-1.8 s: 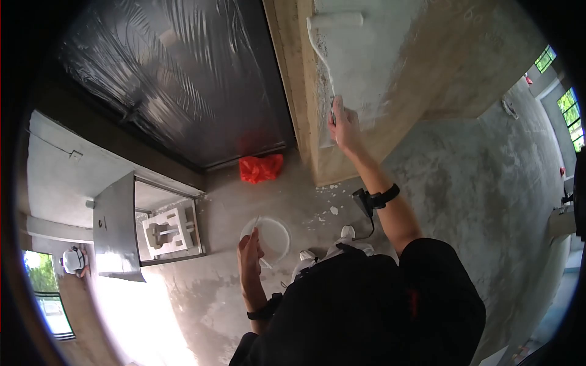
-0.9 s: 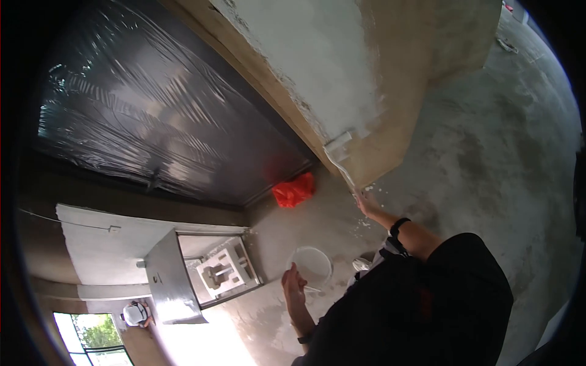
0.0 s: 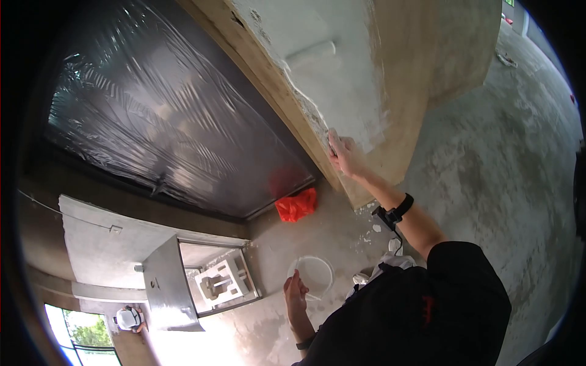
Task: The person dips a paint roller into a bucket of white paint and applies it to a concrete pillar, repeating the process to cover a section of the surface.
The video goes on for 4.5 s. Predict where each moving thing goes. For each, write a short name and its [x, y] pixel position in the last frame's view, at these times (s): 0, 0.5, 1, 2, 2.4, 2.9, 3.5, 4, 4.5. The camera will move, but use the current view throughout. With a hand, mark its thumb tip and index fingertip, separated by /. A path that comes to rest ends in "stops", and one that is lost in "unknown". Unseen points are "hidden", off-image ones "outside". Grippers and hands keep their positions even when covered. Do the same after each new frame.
small paint roller: [309, 99] [268, 14] [283, 42] [367, 177] [365, 153] [333, 72] [308, 10] [356, 127] [375, 163]
white paint bucket: [311, 277] [313, 276] [318, 272] [329, 264] stops
left hand: [296, 270]/[295, 282] [297, 267]/[299, 277] [300, 263]/[302, 274] [312, 257]/[311, 270] [314, 257]/[316, 268] stops
right hand: [331, 132]/[337, 157] [293, 38]/[308, 73] [317, 75]/[331, 108] [379, 193]/[383, 208] [377, 175]/[381, 191] [357, 103]/[364, 128] [340, 42]/[350, 74] [372, 150]/[379, 168] [387, 180]/[391, 196]

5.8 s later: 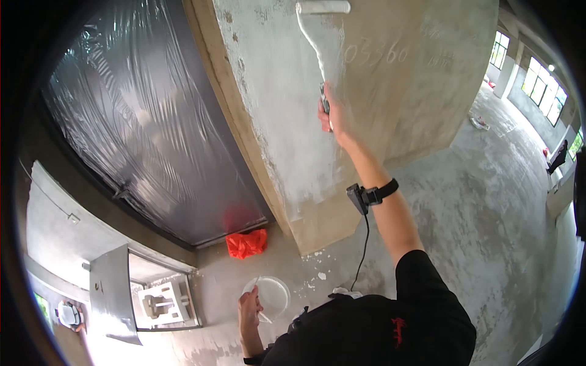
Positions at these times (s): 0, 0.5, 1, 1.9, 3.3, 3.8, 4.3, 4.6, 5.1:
small paint roller: [317, 51] [320, 117] [332, 208] [317, 165] [292, 296] [282, 293] [274, 296] [271, 298] [260, 305]
white paint bucket: [267, 298] [266, 298] [271, 295] [279, 290] [275, 283] [265, 286] [257, 291] [254, 296] [242, 302]
left hand: [254, 287]/[255, 297] [256, 287]/[254, 297] [260, 285]/[257, 296] [269, 280]/[267, 291] [251, 273]/[264, 285] [248, 275]/[258, 286] [242, 278]/[251, 291] [238, 282]/[247, 293] [228, 292]/[234, 299]
right hand: [329, 83]/[327, 111] [331, 147]/[331, 170] [342, 222]/[344, 240] [332, 190]/[337, 209] [321, 283]/[339, 283] [301, 285]/[317, 285] [291, 289]/[308, 285] [286, 291]/[304, 286] [278, 300]/[283, 288]

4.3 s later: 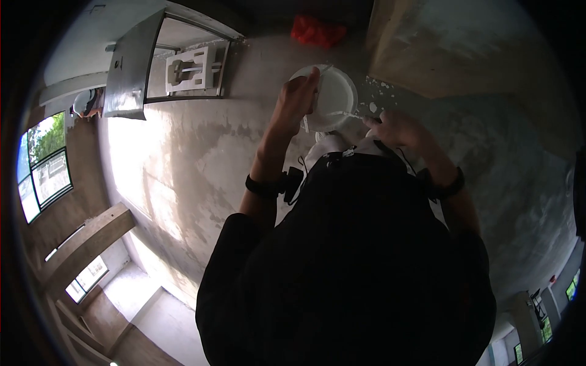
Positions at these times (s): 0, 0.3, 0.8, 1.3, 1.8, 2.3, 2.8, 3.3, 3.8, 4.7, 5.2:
small paint roller: [337, 113] [331, 113] [311, 113] [301, 109] [318, 113] [334, 111] [347, 111] [353, 110] [426, 66] hidden [521, 27]
white paint bucket: [325, 98] [316, 102] [292, 101] [284, 101] [286, 100] [291, 98] [298, 99] [300, 99] [303, 102] [296, 100] [297, 103]
left hand: [314, 70]/[315, 94] [306, 72]/[308, 92] [281, 79]/[284, 92] [268, 79]/[274, 89] [271, 76]/[269, 90] [276, 70]/[274, 86] [285, 68]/[283, 82] [287, 69]/[284, 85] [284, 73]/[278, 89] stops
right hand: [365, 121]/[384, 129] [358, 119]/[378, 125] [340, 121]/[353, 110] [334, 116]/[342, 105] [363, 129]/[372, 118] [374, 133]/[384, 122] [385, 135]/[395, 127] [388, 136]/[398, 132] [447, 112]/[451, 110] [537, 60]/[529, 60] [513, 39]/[498, 53]

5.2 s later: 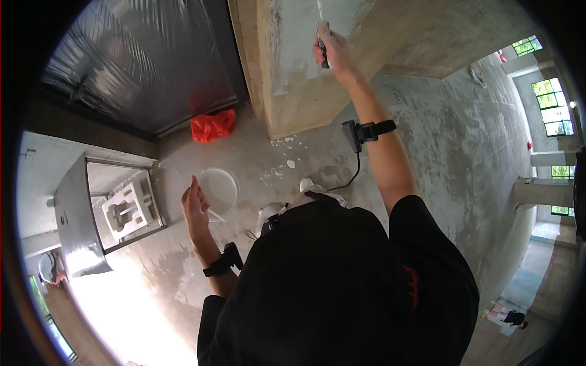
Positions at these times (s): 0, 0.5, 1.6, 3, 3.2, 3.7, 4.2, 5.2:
small paint roller: [320, 11] [326, 50] [308, 32] outside outside [298, 62] outside [314, 45]
white paint bucket: [215, 192] [219, 185] [223, 181] [209, 192] [206, 193] [204, 195] [207, 197] [236, 187]
left hand: [192, 177]/[197, 191] [196, 171]/[200, 185] [200, 169]/[202, 184] [193, 175]/[195, 191] [193, 176]/[193, 191] [190, 176]/[193, 189] [189, 176]/[191, 191] [215, 166]/[216, 182]
right hand: [321, 27]/[320, 48] [323, 23]/[324, 50] [311, 63]/[311, 83] outside/[307, 6] [310, 14]/[305, 36] [306, 89]/[306, 110] outside/[325, 28] [327, 76]/[326, 95]

